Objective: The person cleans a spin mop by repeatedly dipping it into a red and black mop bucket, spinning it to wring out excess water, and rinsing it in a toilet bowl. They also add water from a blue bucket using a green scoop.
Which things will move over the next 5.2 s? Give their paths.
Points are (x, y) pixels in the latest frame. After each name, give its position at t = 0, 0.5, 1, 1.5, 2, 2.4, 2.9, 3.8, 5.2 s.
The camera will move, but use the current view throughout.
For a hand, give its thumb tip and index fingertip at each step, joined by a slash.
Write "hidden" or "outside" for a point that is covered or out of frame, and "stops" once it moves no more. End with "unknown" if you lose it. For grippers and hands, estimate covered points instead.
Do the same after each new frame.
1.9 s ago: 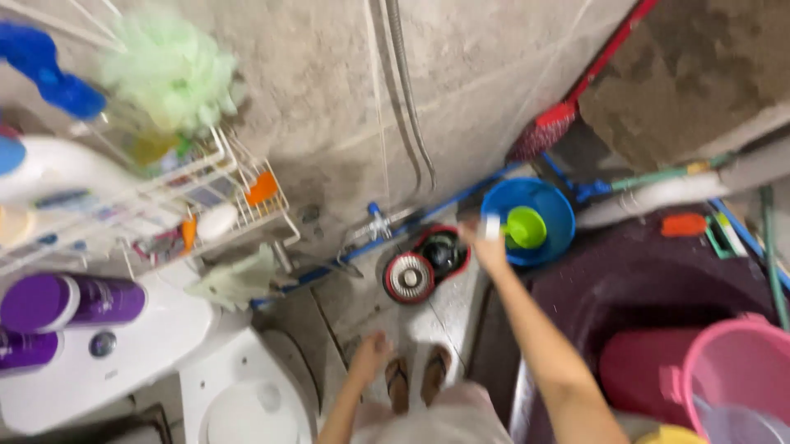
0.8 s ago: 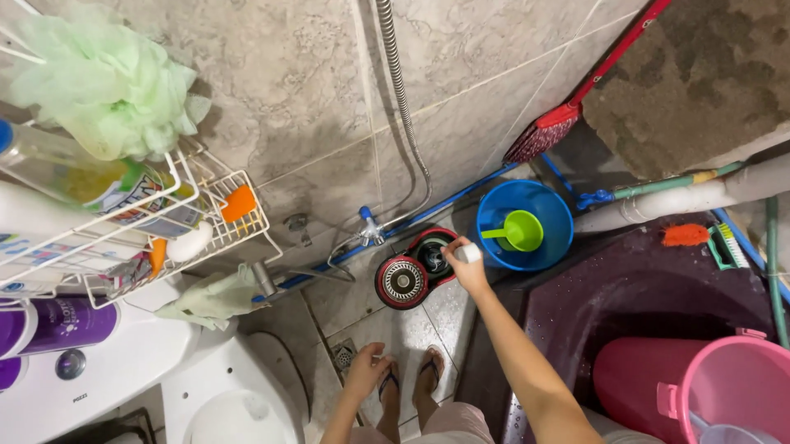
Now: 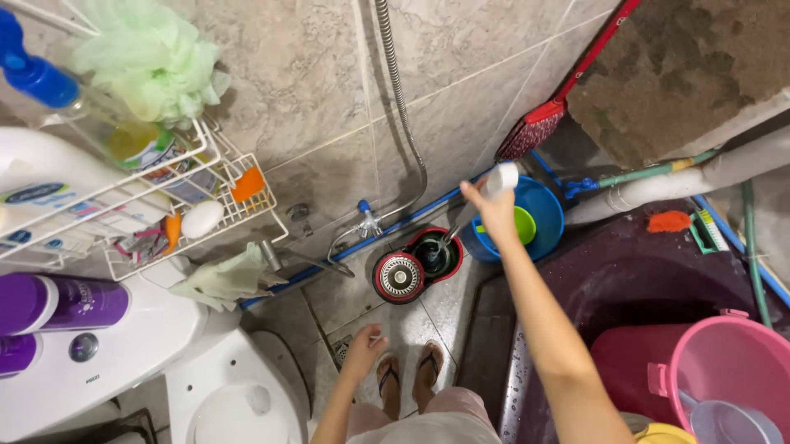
spin mop with grey handle: (470, 211) (466, 236) (445, 235) (462, 244) (473, 237) (474, 242) (446, 262) (383, 288) (398, 289)
left hand: (386, 338)/(382, 327) (395, 333)/(390, 323) (390, 335)/(385, 330) (388, 350)/(384, 342) (375, 364)/(371, 352) (369, 364)/(364, 351) (361, 371)/(357, 356) (351, 374)/(347, 361) (354, 363)/(350, 353)
right hand: (463, 184)/(478, 190) (464, 226)/(477, 229) (438, 231)/(446, 231) (466, 242)/(467, 238) (474, 214)/(485, 213) (480, 200)/(498, 194) (446, 179)/(477, 178) (370, 227)/(394, 228) (386, 288)/(391, 285)

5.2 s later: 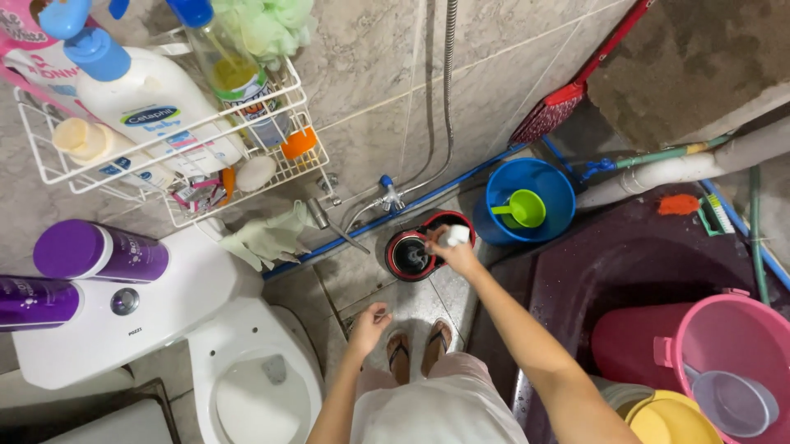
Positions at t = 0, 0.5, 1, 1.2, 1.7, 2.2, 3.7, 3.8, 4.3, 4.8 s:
spin mop with grey handle: (436, 245) (441, 224) (431, 247) (433, 230) (436, 254) (435, 239) (422, 256) (425, 247) (423, 260) (421, 260)
right hand: (424, 244)/(429, 241) (431, 204)/(443, 201) (423, 246)/(427, 243) (424, 211)/(437, 210) (427, 254)/(431, 251) (438, 216)/(438, 213) (413, 258)/(420, 252) (414, 233)/(431, 229) (415, 258)/(420, 255) (408, 255)/(423, 250)

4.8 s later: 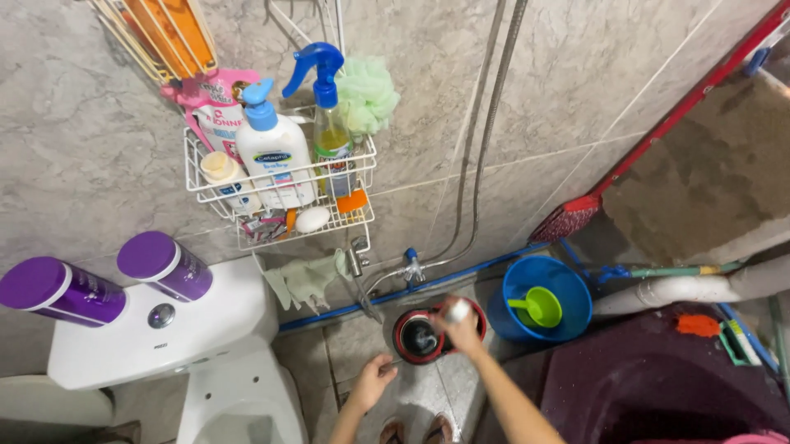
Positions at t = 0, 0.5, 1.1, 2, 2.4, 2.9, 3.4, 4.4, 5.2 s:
spin mop with grey handle: (441, 323) (448, 301) (447, 311) (447, 305) (440, 330) (446, 318) stops
left hand: (396, 368)/(393, 359) (396, 368)/(393, 359) (390, 367)/(388, 358) (392, 363)/(389, 353) (395, 362)/(391, 353) (397, 364)/(395, 354) (394, 362)/(392, 353) (396, 366)/(394, 356) (416, 361)/(411, 346)
right hand: (429, 316)/(443, 314) (446, 275)/(457, 265) (445, 293)/(451, 282) (445, 287)/(451, 282) (432, 330)/(438, 326) (440, 310)/(449, 310) (439, 299)/(445, 286) (435, 307)/(448, 309) (444, 299)/(457, 291)

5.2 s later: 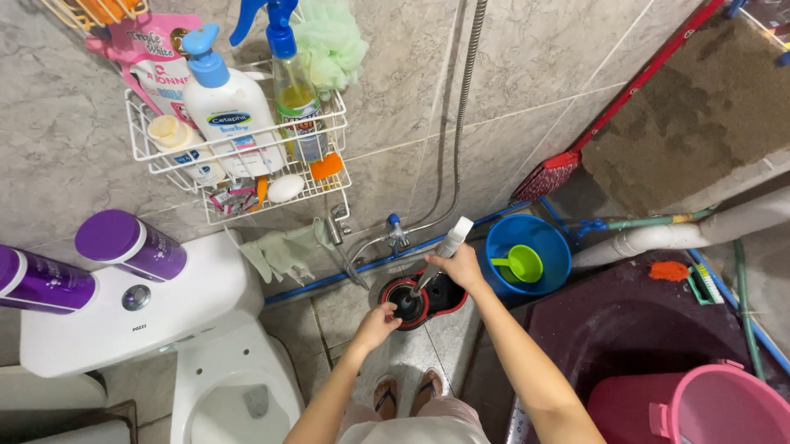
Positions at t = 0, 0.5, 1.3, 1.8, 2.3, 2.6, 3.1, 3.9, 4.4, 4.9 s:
spin mop with grey handle: (430, 274) (438, 264) (438, 266) (422, 256) (428, 251) (422, 246) (417, 246) (407, 233) (399, 220) (386, 226)
left hand: (402, 321)/(397, 308) (407, 314)/(401, 298) (449, 281)/(438, 260) (433, 262)/(418, 252) (441, 256)/(428, 248) (434, 249)/(420, 239) (429, 250)/(416, 241) (421, 238)/(408, 244) (403, 215)/(394, 219) (390, 218)/(388, 218)
right hand: (426, 259)/(439, 251) (435, 247)/(450, 238) (429, 256)/(447, 244) (473, 288)/(475, 281) (490, 380)/(493, 380) (485, 377)/(486, 376) (471, 363)/(472, 360) (468, 362)/(468, 360) (443, 338)/(445, 339) (432, 306)/(426, 314)

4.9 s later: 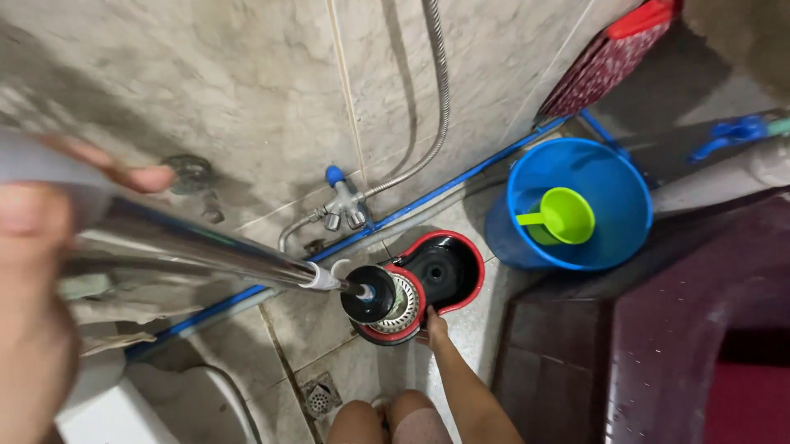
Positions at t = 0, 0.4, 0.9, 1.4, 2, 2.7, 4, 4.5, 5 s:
spin mop with grey handle: (123, 217) (118, 238) (14, 256) hidden hidden hidden hidden hidden hidden
red and black mop bucket: (420, 286) (420, 283) (418, 306) (443, 386) outside outside outside outside outside
left hand: (119, 181)/(151, 179) (126, 213)/(149, 196) outside/(2, 219) unknown
right hand: (431, 305)/(424, 316) (431, 304)/(430, 312) (439, 323)/(447, 326) (479, 405)/(487, 404) outside outside outside outside outside

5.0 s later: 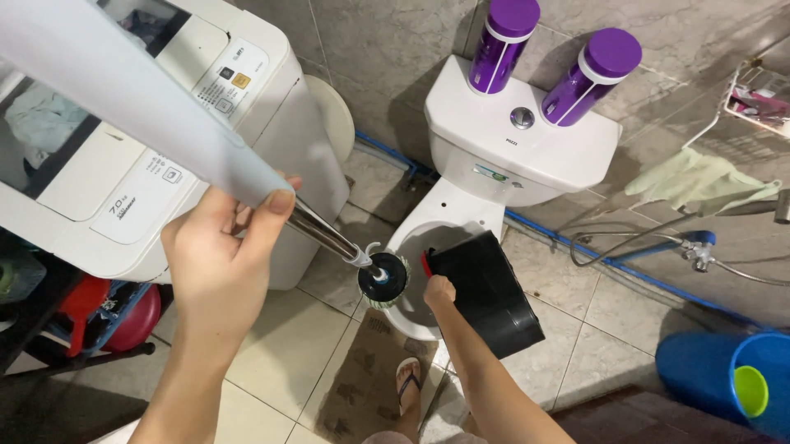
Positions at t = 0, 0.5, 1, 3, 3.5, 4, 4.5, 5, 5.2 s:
spin mop with grey handle: (290, 207) (335, 209) outside hidden hidden outside hidden outside outside
red and black mop bucket: (484, 296) (496, 295) (570, 312) outside outside outside outside stops
left hand: (281, 189)/(284, 195) (333, 182)/(325, 196) outside unknown
right hand: (434, 297)/(432, 294) (466, 288)/(467, 289) (573, 346)/(574, 338) outside outside outside outside outside outside

